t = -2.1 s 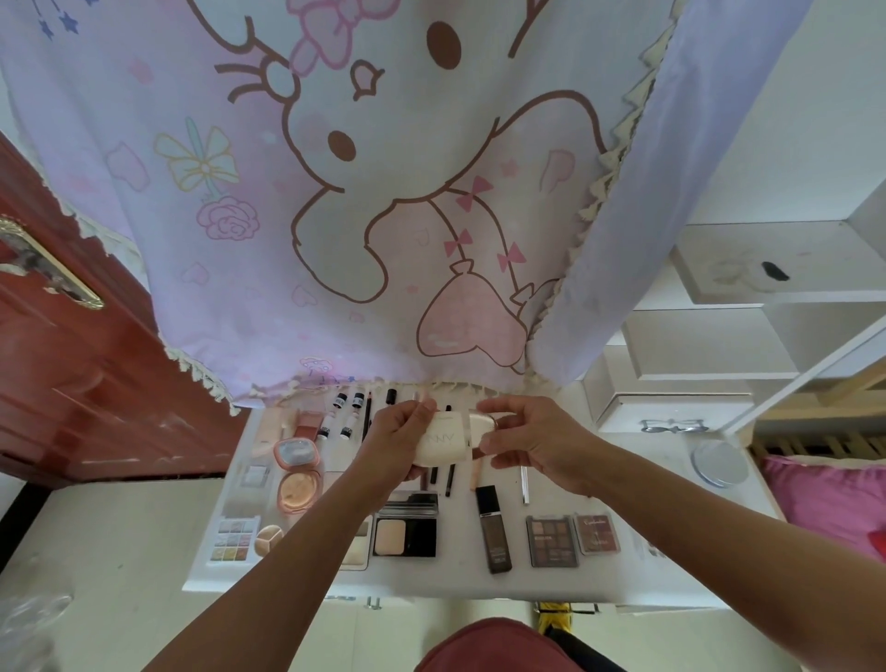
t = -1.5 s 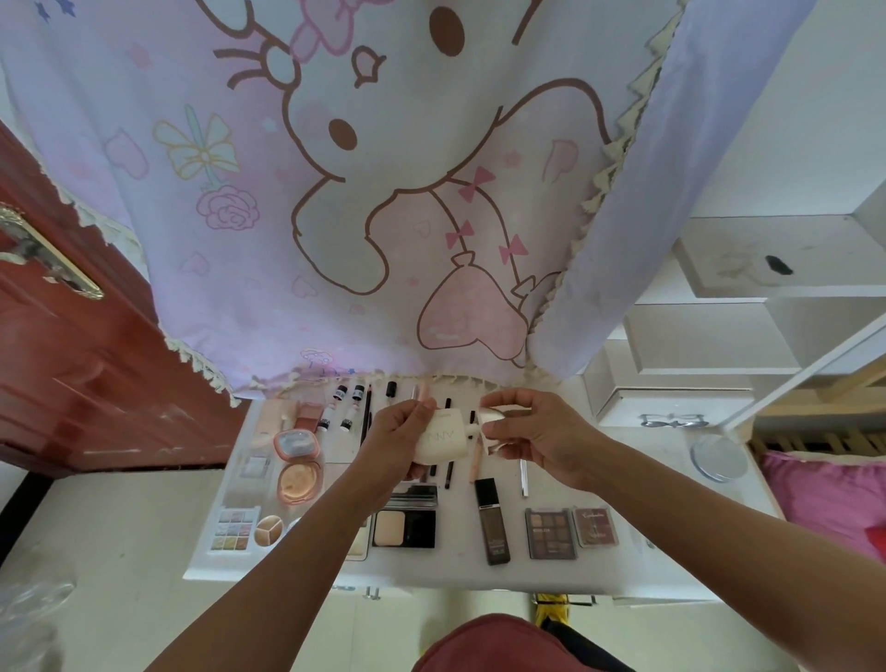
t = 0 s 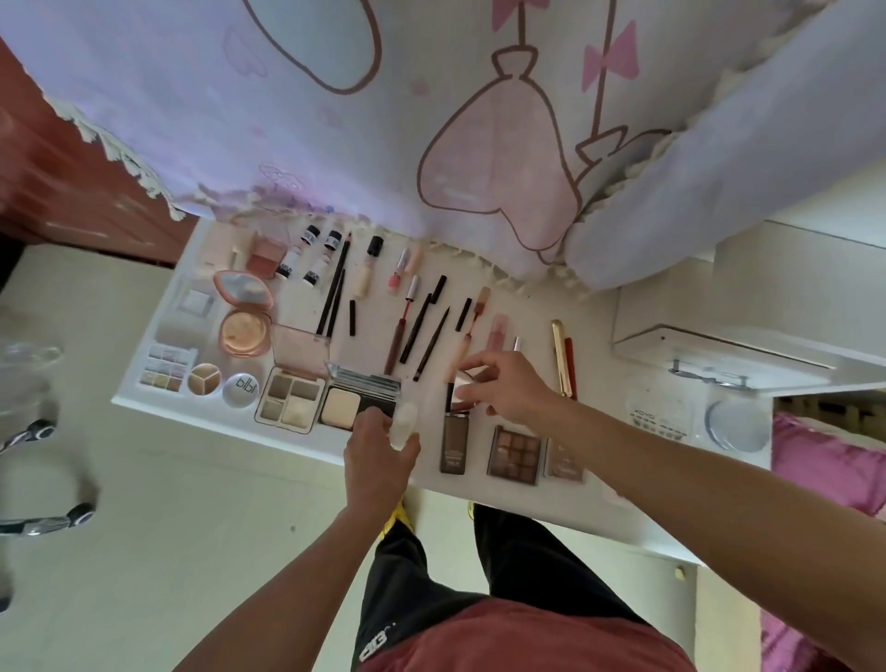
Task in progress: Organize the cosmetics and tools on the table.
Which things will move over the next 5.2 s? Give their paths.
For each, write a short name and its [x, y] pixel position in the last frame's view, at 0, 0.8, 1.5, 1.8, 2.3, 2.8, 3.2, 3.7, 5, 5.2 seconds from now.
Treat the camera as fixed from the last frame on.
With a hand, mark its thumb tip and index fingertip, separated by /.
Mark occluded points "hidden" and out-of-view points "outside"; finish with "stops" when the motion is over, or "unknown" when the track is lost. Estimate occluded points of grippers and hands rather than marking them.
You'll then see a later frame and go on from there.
small shiny white and rose-gold cap: [462, 389] [425, 388] stops
brown foundation bottle: [454, 442] [454, 442] [454, 442] [456, 444] [480, 377] [463, 335] [441, 342] [453, 368] [434, 359] [430, 357]
black square foundation cap: [455, 400] [455, 400] [455, 400] [453, 394] [523, 350] [538, 350] [511, 360] [526, 398] [570, 400] [594, 396]
left hand: [417, 437]/[394, 431] [413, 442]/[393, 427] [376, 439]/[376, 413] [362, 415]/[364, 394] [406, 390]/[399, 365] [458, 313]/[453, 330] [413, 280]/[409, 328] [435, 296]/[423, 345] [420, 311]/[420, 348] [416, 323]/[432, 362]
right hand: [454, 394]/[455, 371] [428, 391]/[422, 367] [460, 388]/[486, 355] [436, 404]/[470, 398] [507, 351]/[521, 364] [525, 340]/[505, 349] [498, 350]/[487, 362] [464, 403]/[491, 400] [499, 402]/[523, 357] [533, 384]/[544, 383]

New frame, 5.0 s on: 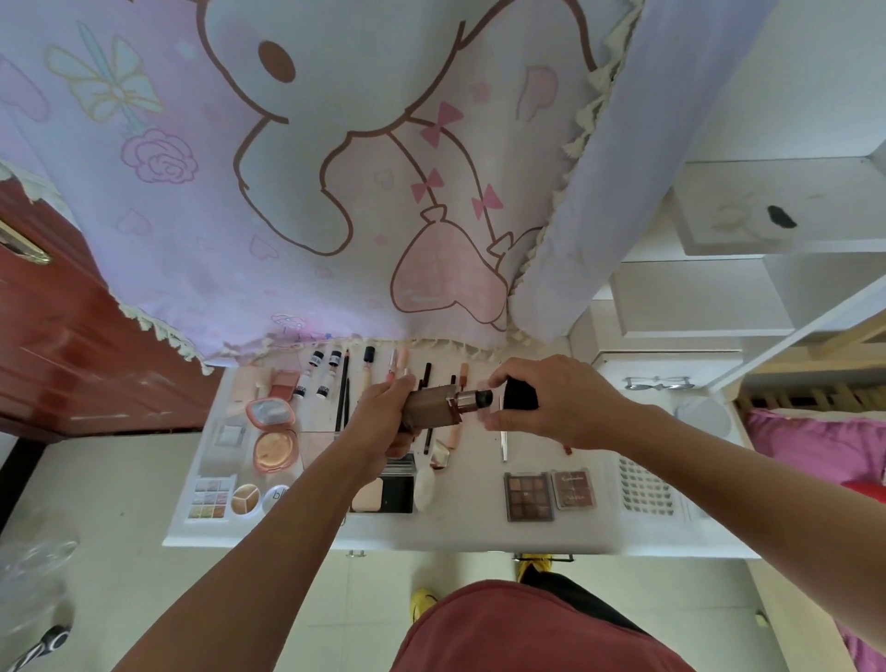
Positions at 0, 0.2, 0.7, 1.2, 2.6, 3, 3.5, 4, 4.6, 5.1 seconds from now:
brown foundation bottle: [431, 407] [428, 409] [455, 407] [483, 463] [467, 468] stops
black square foundation cap: [519, 394] [535, 388] [548, 412] [547, 412] [464, 441] stops
pink lip gloss tube: [482, 405] [482, 405] [482, 405] [482, 405] [482, 405] [482, 405] [481, 409] [469, 380] [484, 360] [490, 360]
pink lip gloss applicator cap: [483, 387] [483, 387] [483, 387] [483, 387] [483, 387] [483, 387] [486, 377] [489, 365] [510, 350] [517, 355]
left hand: [412, 376]/[419, 402] [412, 387]/[430, 413] [453, 415]/[469, 415] [505, 481]/[484, 463] [476, 481]/[460, 474] [476, 478]/[450, 464] [452, 407]/[439, 404] [477, 389]/[459, 373] [482, 359]/[480, 359] [482, 365]/[484, 356]
right hand: [480, 417]/[490, 386] [502, 402]/[509, 399] [520, 398]/[521, 406] [529, 404]/[525, 408] [481, 444]/[465, 429] [507, 388]/[501, 385] [473, 381]/[483, 370] [484, 360]/[488, 365] [509, 342]/[506, 339] [513, 335]/[511, 355]

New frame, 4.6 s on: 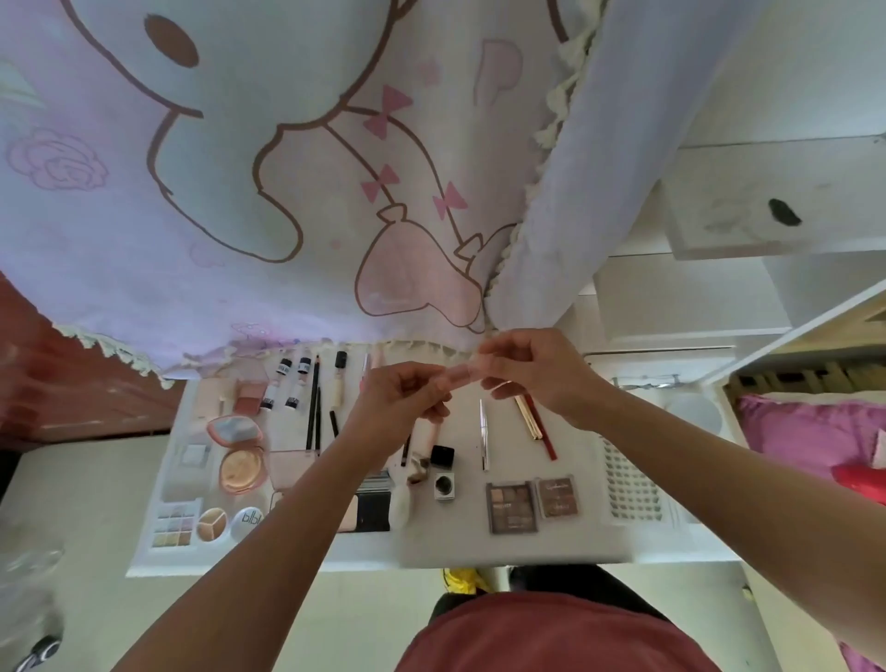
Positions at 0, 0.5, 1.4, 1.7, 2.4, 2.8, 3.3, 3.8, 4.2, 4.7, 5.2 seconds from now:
pink lip gloss tube: [454, 377] [461, 378] [463, 378] [461, 379] [458, 375] [458, 376] [465, 378] [473, 384] [476, 389] [480, 387] [487, 393]
pink lip gloss applicator cap: [482, 367] [490, 374] [491, 371] [491, 372] [489, 371] [490, 372] [497, 374] [505, 375] [507, 376] [514, 372] [514, 371]
left hand: [450, 380]/[450, 377] [451, 386]/[454, 375] [451, 387]/[454, 375] [450, 387]/[452, 374] [447, 382]/[450, 369] [449, 384]/[452, 371] [453, 386]/[453, 376] [464, 389]/[463, 382] [465, 395]/[470, 392] [466, 397]/[467, 389] [480, 411]/[480, 396]
right hand: [480, 359]/[478, 354] [484, 352]/[483, 372] [487, 373]/[484, 364] [489, 373]/[485, 366] [482, 364]/[483, 366] [482, 373]/[482, 364] [491, 380]/[488, 364] [496, 374]/[495, 371] [503, 382]/[497, 367] [512, 378]/[505, 362] [507, 359]/[504, 363]

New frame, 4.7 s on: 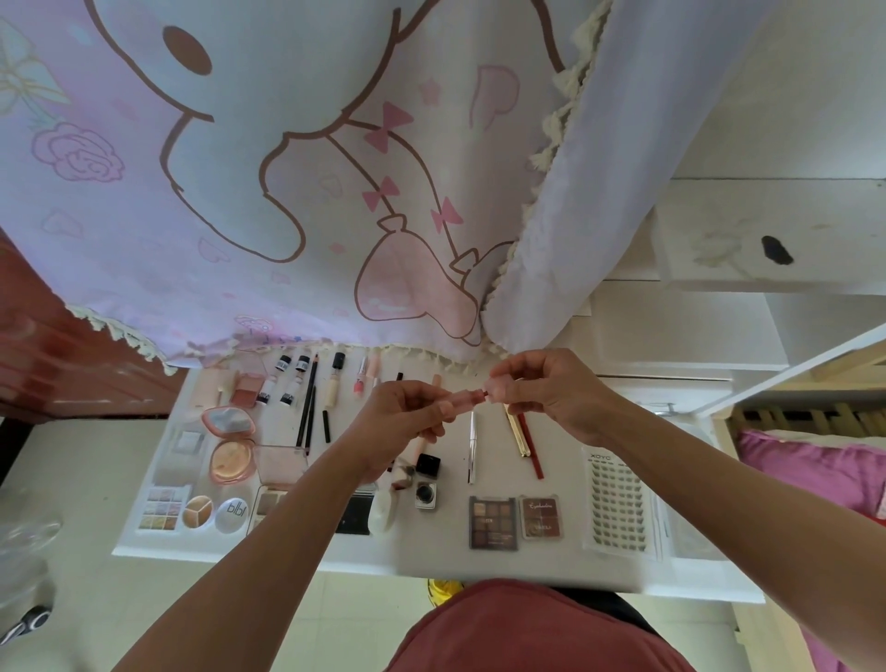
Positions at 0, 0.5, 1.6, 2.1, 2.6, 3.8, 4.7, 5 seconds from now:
pink lip gloss tube: [464, 400] [470, 407] [442, 396] [453, 417] [448, 426] stops
pink lip gloss applicator cap: [498, 388] [500, 387] [517, 383] [517, 397] [506, 404] [446, 396] stops
slim silver mascara: [472, 446] [472, 446] [472, 446] [472, 446] [472, 446] [472, 446] [485, 434] [494, 421]
left hand: [449, 409]/[452, 402] [462, 424]/[462, 409] [453, 398]/[446, 403] [458, 417]/[449, 420] [444, 426]/[446, 421] [417, 431]/[420, 411] [403, 429]/[404, 418] [430, 416]/[427, 409]
right hand: [495, 394]/[491, 378] [493, 375]/[491, 379] [512, 385]/[507, 386] [517, 402]/[510, 409] [500, 418]/[498, 414] [453, 408]/[449, 392] [484, 418]/[491, 431] [507, 400]/[506, 411]

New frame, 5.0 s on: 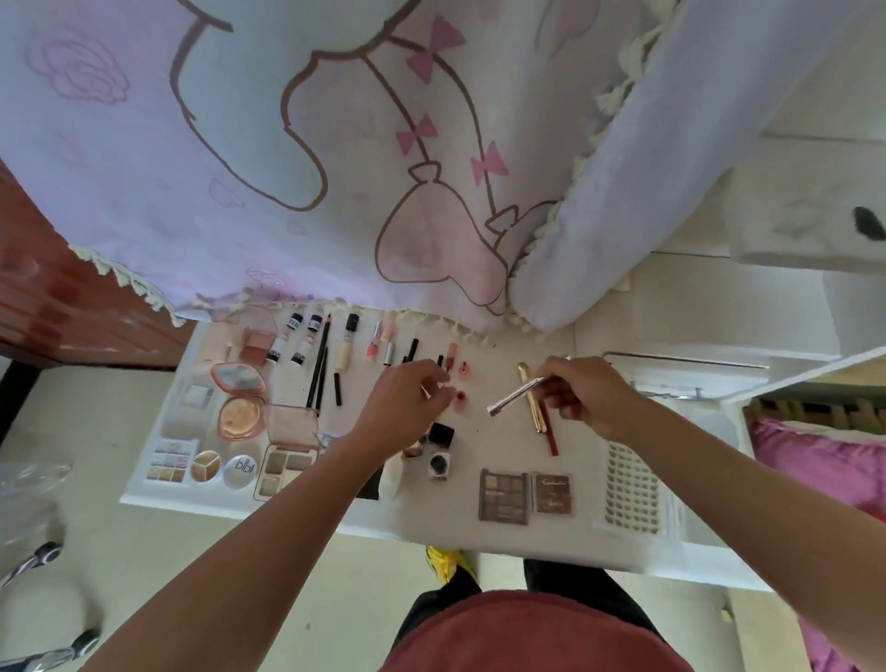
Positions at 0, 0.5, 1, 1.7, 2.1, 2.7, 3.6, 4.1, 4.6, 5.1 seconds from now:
slim silver mascara: [521, 394] [493, 404] [481, 404] [493, 384] [488, 378] [481, 378] [481, 380] [478, 378] [479, 380] [491, 377]
left hand: [453, 384]/[449, 377] [460, 395]/[470, 403] [457, 385]/[448, 416] [463, 359]/[452, 392] [449, 355]/[440, 385] [445, 357]/[440, 383] [441, 358]/[440, 382] [440, 360]/[441, 382] [441, 361]/[441, 381] [443, 368]/[442, 397]
right hand: [535, 372]/[534, 384] [516, 392]/[511, 416] [501, 407]/[498, 420] [499, 396]/[503, 393] [501, 389]/[506, 385] [506, 369]/[504, 399] [503, 385]/[507, 388] [499, 382]/[503, 385] [508, 369]/[501, 398] [527, 381]/[522, 375]

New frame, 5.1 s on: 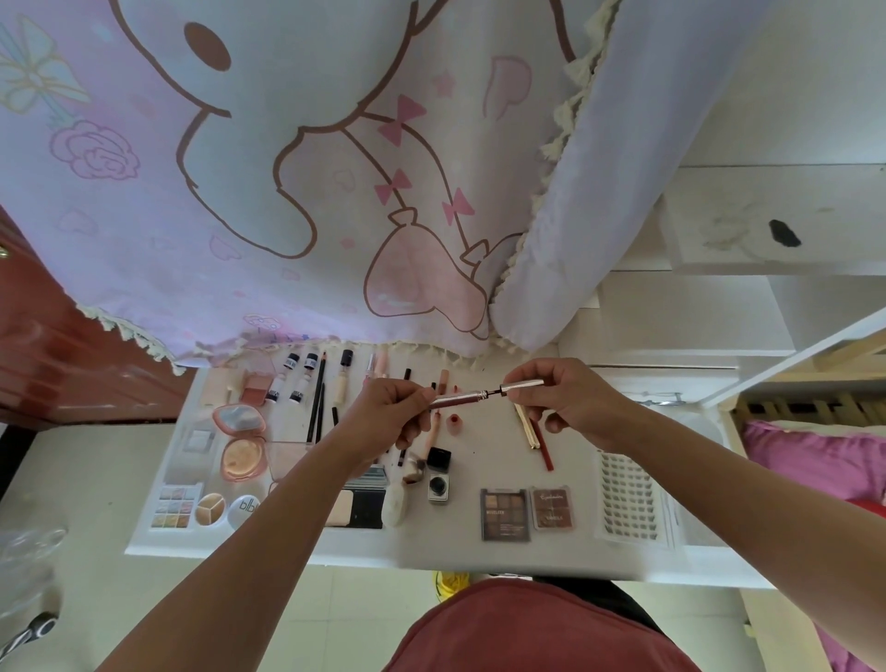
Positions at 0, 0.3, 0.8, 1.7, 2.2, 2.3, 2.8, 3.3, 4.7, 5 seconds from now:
slim silver mascara: [476, 396] [486, 400] [503, 410] [480, 417] [480, 420] [480, 421] [484, 416] [484, 431] stops
nine-pan brown eyeshadow palette: [504, 514] [504, 514] [504, 514] [504, 514] [504, 514] [504, 514] [504, 514] [507, 511] [533, 373] [516, 375]
left hand: [431, 391]/[433, 419] [455, 427]/[455, 428] [494, 452]/[489, 453] [481, 454]/[479, 464] [476, 460]/[472, 455] [476, 462]/[471, 455] [490, 465]/[488, 454] [485, 519]/[485, 508] [514, 387]/[515, 349] [491, 387]/[496, 341]
right hand: [510, 397]/[505, 392] [513, 380]/[509, 377] [509, 373]/[508, 377] [474, 388]/[477, 384] [472, 392]/[477, 385] [473, 390]/[480, 384] [511, 396]/[517, 396] [527, 504]/[519, 458] [549, 408]/[540, 361] [539, 374]/[528, 354]

